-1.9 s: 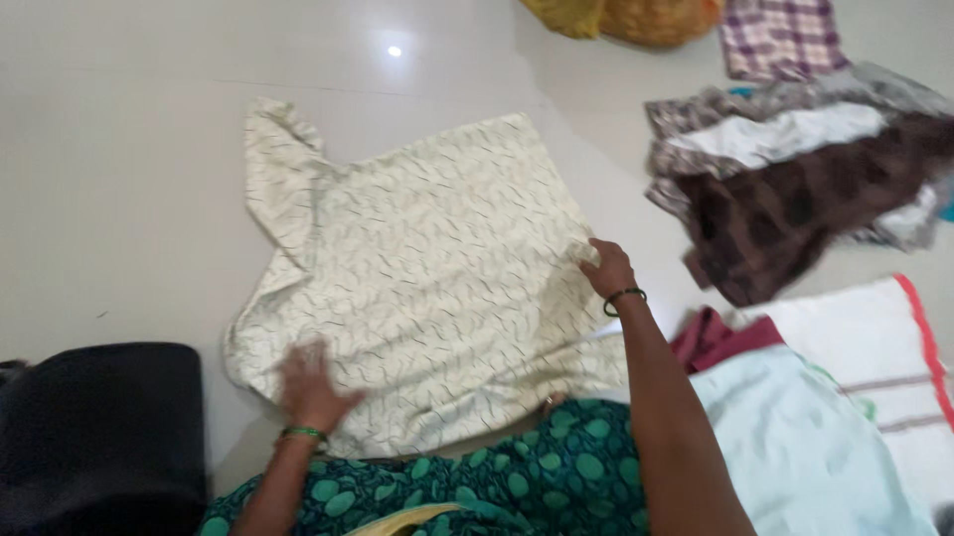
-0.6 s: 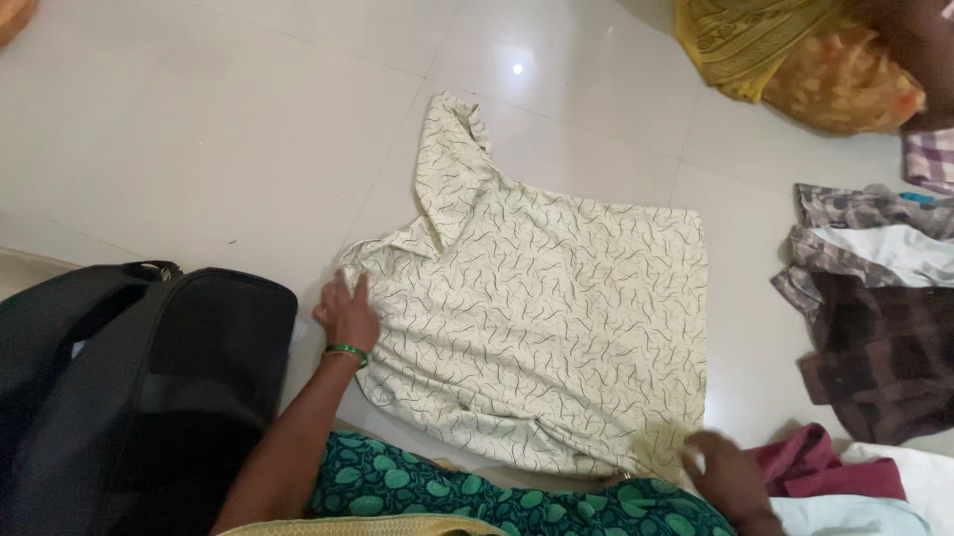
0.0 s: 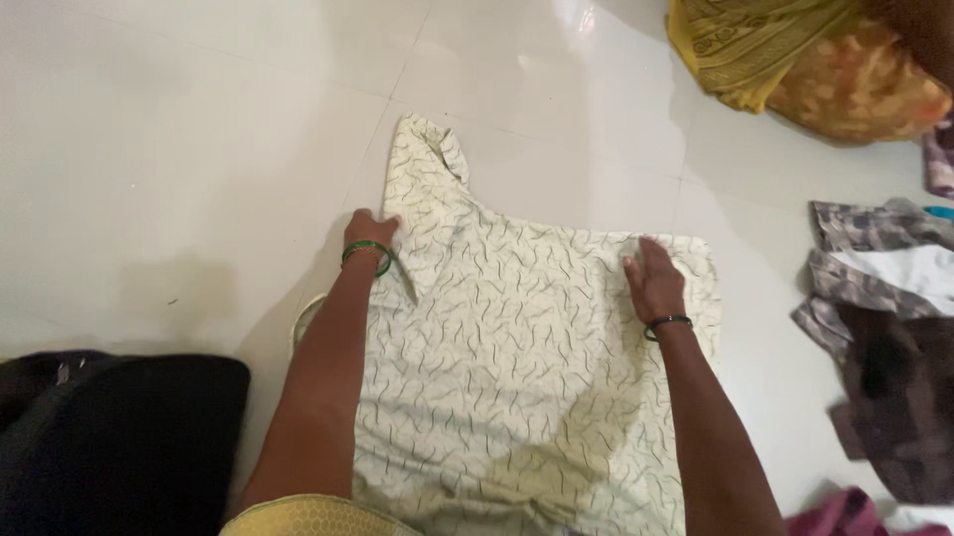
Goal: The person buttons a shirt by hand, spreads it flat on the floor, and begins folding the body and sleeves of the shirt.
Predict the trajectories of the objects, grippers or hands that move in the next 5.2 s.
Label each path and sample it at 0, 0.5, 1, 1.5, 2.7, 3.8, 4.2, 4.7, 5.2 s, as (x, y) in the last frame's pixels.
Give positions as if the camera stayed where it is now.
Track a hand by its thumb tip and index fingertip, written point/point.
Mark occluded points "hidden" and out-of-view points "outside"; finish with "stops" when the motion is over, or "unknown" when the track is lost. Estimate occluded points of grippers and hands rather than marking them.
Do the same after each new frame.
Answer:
cream patterned shirt: (514, 365) (522, 354) (528, 359) (524, 357) (533, 372) (519, 382) (531, 348) stops
left hand: (395, 219)/(370, 213) (400, 189)/(395, 146) (339, 219)/(327, 190) (414, 262)/(435, 245) (407, 308)/(392, 271) (386, 443)/(382, 381) (406, 447)/(392, 392) outside outside
right hand: (627, 260)/(642, 241) (630, 262)/(646, 238) (636, 265)/(655, 236) (531, 262)/(550, 234) (505, 336)/(520, 293) (612, 457)/(613, 407) outside outside outside

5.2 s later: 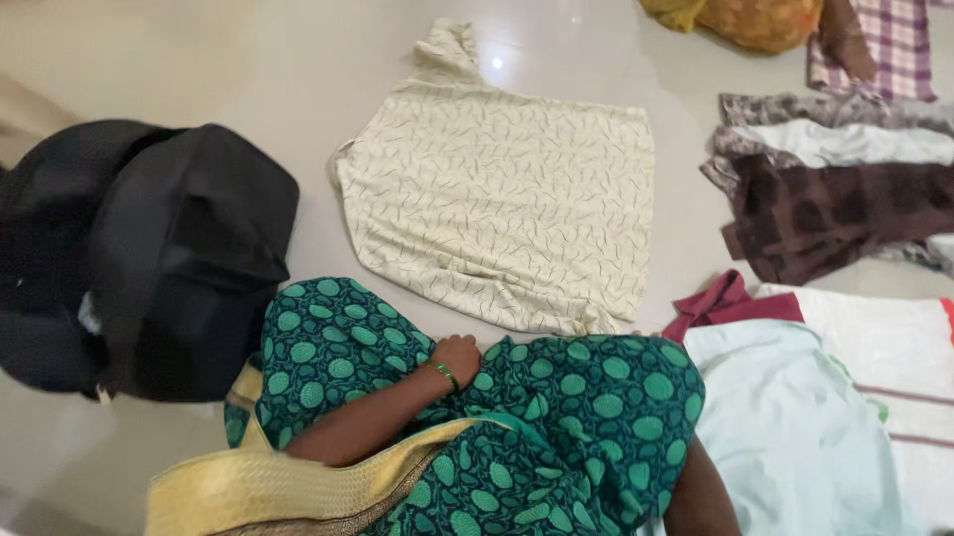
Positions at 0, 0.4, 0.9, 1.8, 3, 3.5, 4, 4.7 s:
cream patterned shirt: (499, 201) (491, 199) (500, 205) (488, 207) (479, 199) (480, 182) (485, 192) (490, 192)
left hand: (473, 359)/(469, 363) (492, 333)/(503, 324) (441, 298)/(449, 296) (383, 239)/(384, 214) (358, 281)/(359, 215) (417, 316)/(432, 305) (428, 327)/(433, 329) (429, 306)/(435, 303)
right hand: (617, 350)/(613, 339) (644, 346)/(639, 337) (622, 304)/(615, 293) (428, 245)/(436, 216) (621, 295)/(645, 267) (623, 312)/(619, 287) (601, 317)/(601, 306) (613, 303)/(608, 292)

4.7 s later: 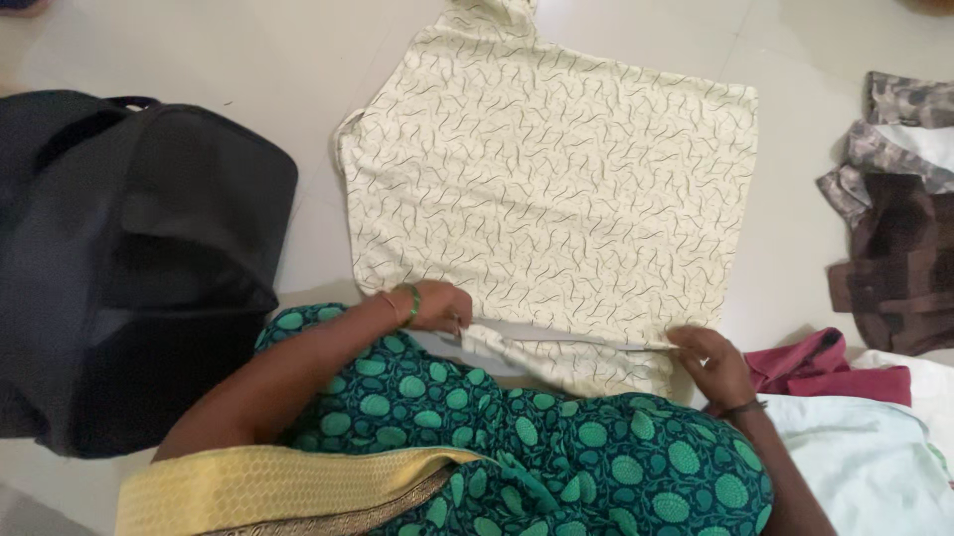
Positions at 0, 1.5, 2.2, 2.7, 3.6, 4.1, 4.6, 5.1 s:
cream patterned shirt: (544, 194) (553, 151) (538, 183) (539, 174) (547, 188) (550, 182) (546, 188) (537, 188)
left hand: (454, 332)/(462, 329) (364, 193)/(353, 164) (337, 225)/(338, 213) (421, 200)/(431, 194) (421, 205)/(425, 203) (429, 202)/(429, 199) (431, 203)/(430, 199) (445, 205)/(456, 210)
right hand: (680, 353)/(675, 337) (724, 265)/(735, 247) (722, 326)/(714, 310) (587, 230)/(579, 219) (534, 279)/(548, 281) (560, 201)/(593, 218) (632, 114)/(631, 115) (511, 205)/(494, 219)

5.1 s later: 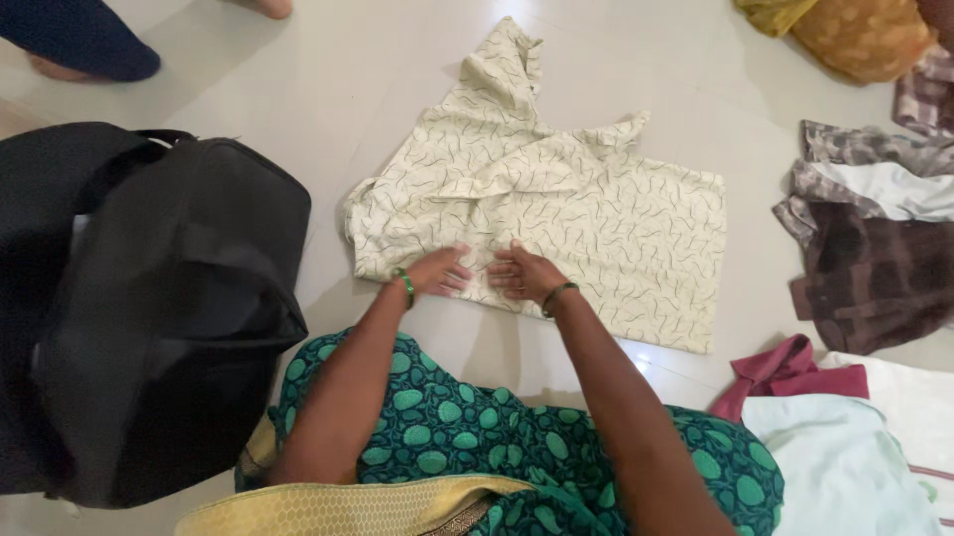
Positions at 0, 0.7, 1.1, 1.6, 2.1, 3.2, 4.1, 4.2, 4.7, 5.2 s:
cream patterned shirt: (540, 226) (556, 229) (546, 226) (552, 226) (545, 223) (536, 227) (545, 217) (545, 217) (559, 212) (545, 215)
left hand: (457, 244)/(465, 248) (419, 241)/(430, 240) (314, 213)/(314, 205) (352, 255)/(352, 254) (347, 265)/(351, 255) (374, 240)/(375, 229) (382, 212)/(374, 199) (408, 219)/(407, 207) (455, 234)/(458, 231) (436, 234)/(438, 228)
right hand: (523, 243)/(504, 257) (654, 283)/(636, 291) (680, 290)/(675, 298) (667, 290)/(665, 299) (670, 297)/(666, 305) (630, 275)/(634, 269) (689, 173)/(739, 165) (652, 153)/(696, 150) (616, 135)/(660, 111) (637, 221)/(638, 194)

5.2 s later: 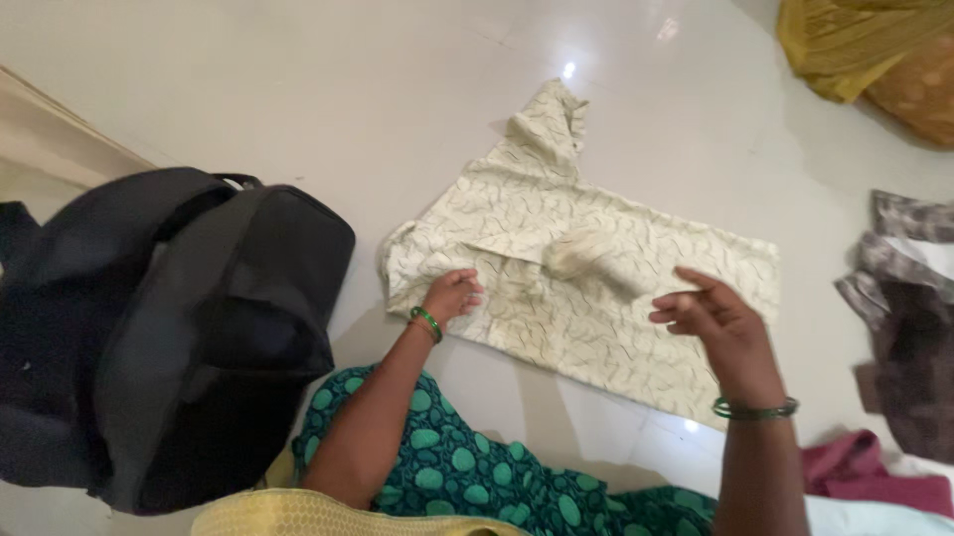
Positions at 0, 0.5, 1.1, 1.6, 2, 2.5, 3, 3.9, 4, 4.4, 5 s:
cream patterned shirt: (581, 283) (573, 279) (570, 287) (574, 302) (574, 282) (582, 278) (576, 275) (585, 281) (590, 281) (571, 272) (573, 286)
left hand: (472, 279)/(475, 272) (480, 281)/(486, 276) (482, 284)/(486, 283) (465, 266)/(476, 280) (453, 294)/(454, 294) (440, 264)/(446, 265) (495, 293)/(505, 282) (458, 264)/(470, 260) (457, 270)/(464, 267) (440, 287)/(444, 285) (430, 290)/(420, 285)
right hand: (679, 295)/(682, 265) (586, 324)/(599, 305) (690, 180)/(697, 170) (746, 260)/(765, 207) (712, 368)/(730, 349) (746, 301)/(754, 275) (697, 72)/(719, 55) (752, 365)/(752, 349) (750, 367)/(756, 351) (737, 370)/(760, 358) (728, 334)/(731, 329)

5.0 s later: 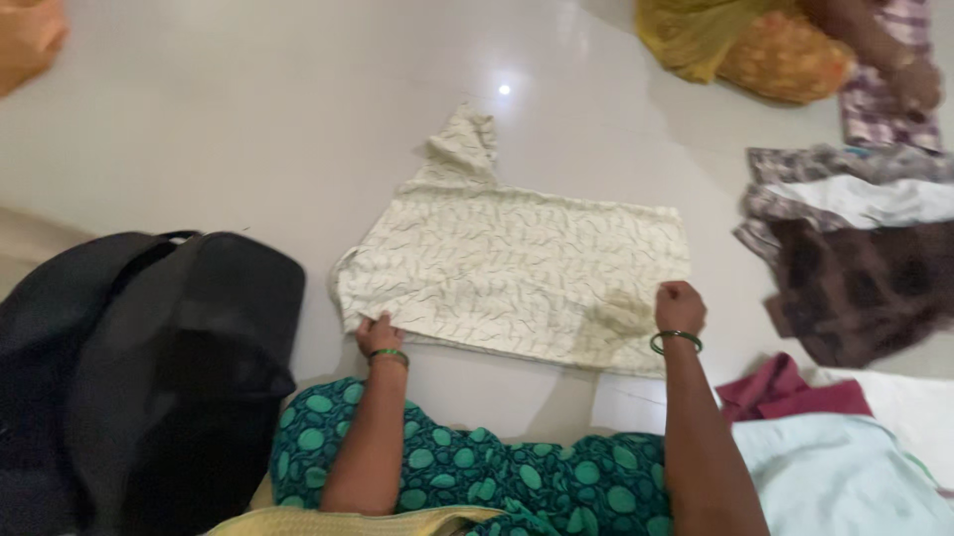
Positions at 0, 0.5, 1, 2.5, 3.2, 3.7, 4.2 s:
cream patterned shirt: (514, 275) (524, 276) (529, 277) (525, 263) (506, 284) (508, 309) (508, 309)
left hand: (388, 305)/(378, 303) (383, 312)/(365, 312) (382, 308)/(353, 316) (442, 307)/(440, 271) (414, 347)/(424, 338) (417, 323)/(436, 315) (459, 277)/(463, 247)
right hand: (659, 290)/(662, 286) (486, 262)/(496, 263) (484, 261)/(502, 266) (634, 368)/(629, 325) (670, 398)/(661, 382) (680, 363)/(692, 337) (530, 294)/(538, 258)

